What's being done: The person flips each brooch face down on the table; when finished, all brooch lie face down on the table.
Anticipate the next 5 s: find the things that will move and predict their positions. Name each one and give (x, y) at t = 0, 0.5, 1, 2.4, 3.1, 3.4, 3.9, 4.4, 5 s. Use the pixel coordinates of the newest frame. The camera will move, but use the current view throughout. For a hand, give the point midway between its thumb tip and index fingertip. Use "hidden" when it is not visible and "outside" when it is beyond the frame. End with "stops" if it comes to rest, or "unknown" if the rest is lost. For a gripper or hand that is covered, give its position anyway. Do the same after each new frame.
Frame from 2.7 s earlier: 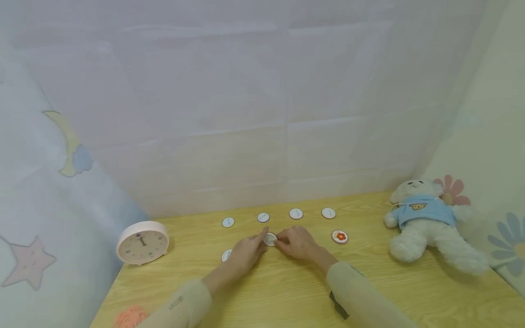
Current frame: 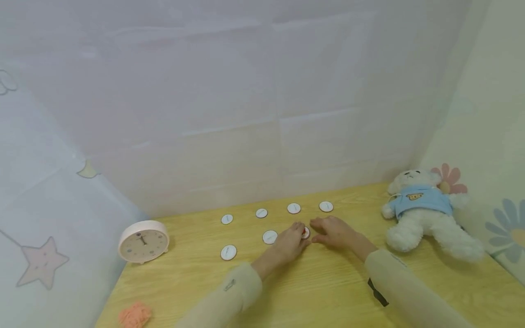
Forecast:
left hand: (300, 234) (293, 234) (292, 234) (293, 226) (293, 227) (294, 232) (294, 233) (297, 227) (326, 221)
right hand: (304, 232) (298, 231) (298, 230) (297, 223) (299, 227) (300, 229) (299, 229) (306, 219) (329, 222)

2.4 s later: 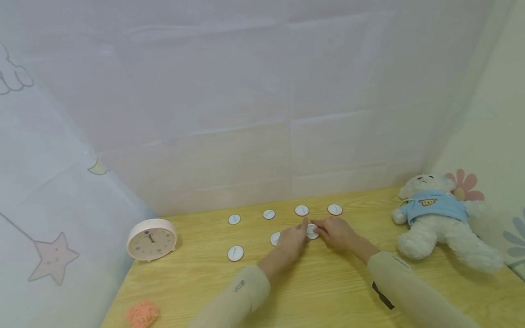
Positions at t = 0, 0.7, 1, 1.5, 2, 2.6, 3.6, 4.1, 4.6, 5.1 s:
left hand: (301, 229) (301, 230) (302, 234) (302, 236) (306, 230) (335, 224) (335, 234) (335, 233) (331, 230) (333, 229)
right hand: (306, 226) (307, 230) (308, 232) (308, 231) (315, 222) (339, 225) (341, 229) (341, 228) stops

